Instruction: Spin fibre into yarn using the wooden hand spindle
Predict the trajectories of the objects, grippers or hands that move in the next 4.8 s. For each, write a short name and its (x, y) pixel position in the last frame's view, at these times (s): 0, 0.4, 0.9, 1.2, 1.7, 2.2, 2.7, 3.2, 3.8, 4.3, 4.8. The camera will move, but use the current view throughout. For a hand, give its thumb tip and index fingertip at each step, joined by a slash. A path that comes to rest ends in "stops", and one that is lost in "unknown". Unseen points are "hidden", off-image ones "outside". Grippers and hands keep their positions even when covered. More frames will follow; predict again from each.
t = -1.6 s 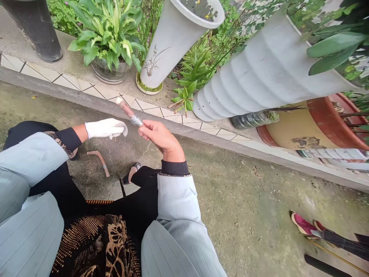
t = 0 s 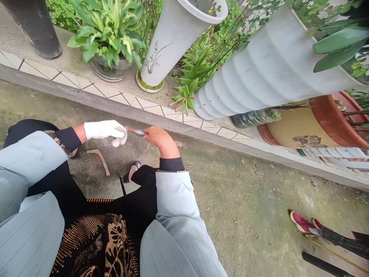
wooden hand spindle wound with grey yarn: (147, 135) (141, 127) (156, 105) (164, 103) (170, 106) (173, 103) (174, 101) (180, 106) (189, 114) (187, 114) (186, 111)
left hand: (125, 139)/(123, 145) (124, 123)/(129, 132) (125, 131)/(128, 124) (117, 106)/(117, 113) (108, 94)/(108, 96) (115, 100)/(110, 101) (111, 118)/(119, 118) (108, 97)/(110, 98) (104, 117)/(116, 110) (92, 91)/(91, 86) (86, 90)/(91, 82)
right hand: (146, 138)/(145, 140) (145, 135)/(135, 133) (155, 113)/(147, 108) (159, 106)/(155, 104) (169, 104)/(165, 102) (171, 101)/(168, 99) (171, 101)/(170, 97) (180, 102)/(179, 100) (192, 109)/(190, 109) (190, 110)/(189, 109) (191, 105)/(189, 105)

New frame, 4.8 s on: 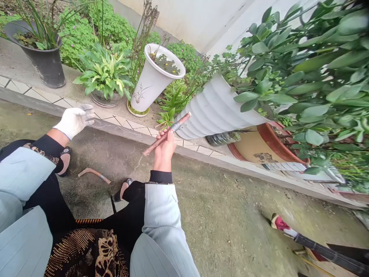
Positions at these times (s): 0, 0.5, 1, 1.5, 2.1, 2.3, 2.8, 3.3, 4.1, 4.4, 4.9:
wooden hand spindle wound with grey yarn: (167, 134) (154, 130) (150, 129) (157, 134) (154, 134) (152, 134) (148, 133) (151, 134) (152, 135) (150, 137) (133, 135)
left hand: (86, 114)/(91, 108) (125, 146)/(125, 140) (131, 138)/(137, 136) (132, 138)/(136, 135) (126, 127)/(128, 133) (125, 126)/(126, 133) (124, 129)/(124, 132) (112, 120)/(117, 124) (109, 127)/(110, 129) (109, 126)/(105, 130) (110, 126)/(108, 126)
right hand: (170, 129)/(168, 129) (153, 126)/(152, 126) (150, 126)/(148, 124) (158, 129)/(158, 130) (155, 129)/(154, 129) (153, 130)/(152, 129) (148, 130)/(147, 129) (149, 130)/(149, 131) (150, 130)/(151, 131) (148, 132)/(149, 132) (128, 138)/(131, 138)

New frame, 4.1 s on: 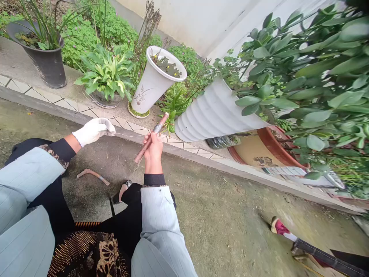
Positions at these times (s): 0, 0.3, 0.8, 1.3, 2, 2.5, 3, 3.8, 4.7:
wooden hand spindle wound with grey yarn: (152, 137) (150, 139) (133, 137) (117, 142) (126, 143) (127, 146) (129, 146) (125, 150) (130, 149)
left hand: (110, 129)/(111, 130) (110, 127)/(106, 131) (110, 127)/(108, 127) (106, 124)/(103, 121) (108, 125)/(113, 127) (112, 141)/(116, 136) (112, 144)/(115, 143) (113, 144)/(117, 144) (106, 139)/(115, 134)
right hand: (151, 132)/(151, 132) (148, 133)/(150, 134) (128, 140)/(132, 139) (110, 146)/(112, 144) (116, 146)/(116, 141) (119, 148)/(116, 143) (121, 148)/(118, 143) (118, 154)/(121, 155) (122, 150)/(124, 149)

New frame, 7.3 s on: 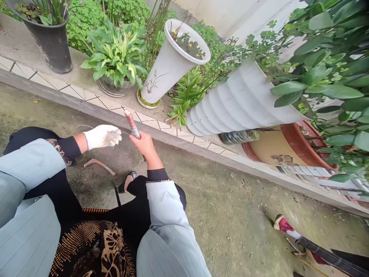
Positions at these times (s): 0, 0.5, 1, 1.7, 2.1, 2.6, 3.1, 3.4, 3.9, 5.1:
wooden hand spindle wound with grey yarn: (137, 135) (143, 138) (139, 140) (167, 127) (153, 131) (146, 129) (153, 137) (147, 142) (155, 128) (145, 157)
left hand: (118, 130)/(119, 133) (121, 145)/(130, 132) (117, 118)/(122, 124) (109, 142)/(115, 138) (96, 128)/(101, 121) (130, 134)/(129, 141) (118, 134)/(116, 136) (122, 147)/(120, 151) (130, 147)/(127, 151) (126, 141)/(124, 146)
right hand: (130, 135)/(134, 139) (135, 135)/(136, 134) (129, 138)/(129, 137) (159, 122)/(159, 123) (142, 130)/(141, 127) (135, 129)/(132, 128) (150, 132)/(145, 136) (142, 142)/(142, 143) (152, 126)/(149, 129) (144, 161)/(137, 158)

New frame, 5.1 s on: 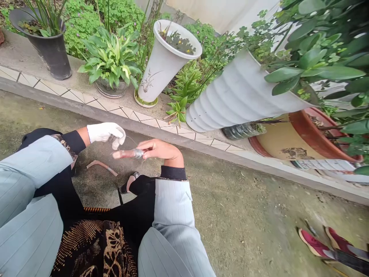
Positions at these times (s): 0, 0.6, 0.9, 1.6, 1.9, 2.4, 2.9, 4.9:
wooden hand spindle wound with grey yarn: (142, 154) (155, 116) (157, 113) (155, 111) (148, 111) (143, 110) (142, 118) (135, 122)
left hand: (123, 139)/(122, 144) (122, 108)/(128, 126) (123, 118)/(125, 121) (111, 105)/(111, 108) (108, 110)/(108, 115) (116, 124)/(121, 112) (114, 122)/(122, 119) (105, 119)/(102, 107)
right hand: (141, 158)/(135, 155) (152, 119)/(148, 120) (153, 115)/(149, 114) (157, 110)/(149, 107) (148, 106)/(140, 106) (143, 111)/(136, 111) (146, 111)/(142, 107) (133, 118)/(131, 120)

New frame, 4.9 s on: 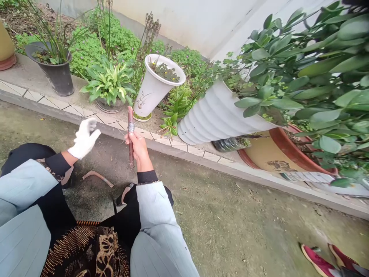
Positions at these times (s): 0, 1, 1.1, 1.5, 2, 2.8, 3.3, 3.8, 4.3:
wooden hand spindle wound with grey yarn: (131, 135) (139, 159) (143, 166) (145, 164) (152, 146) (149, 145) (132, 165) (138, 151) (135, 167)
left hand: (103, 132)/(101, 122) (117, 161)/(116, 164) (117, 159)/(115, 163) (119, 159)/(117, 163) (117, 160)/(122, 164) (119, 156)/(119, 161) (116, 146)/(117, 149) (122, 158)/(120, 163) (120, 160)/(117, 164)
right hand: (129, 132)/(127, 133) (135, 159)/(136, 161) (137, 169)/(139, 171) (145, 168)/(139, 167) (154, 149)/(146, 147) (145, 145)/(144, 147) (128, 167)/(129, 168) (136, 152)/(133, 152) (131, 171)/(131, 173)

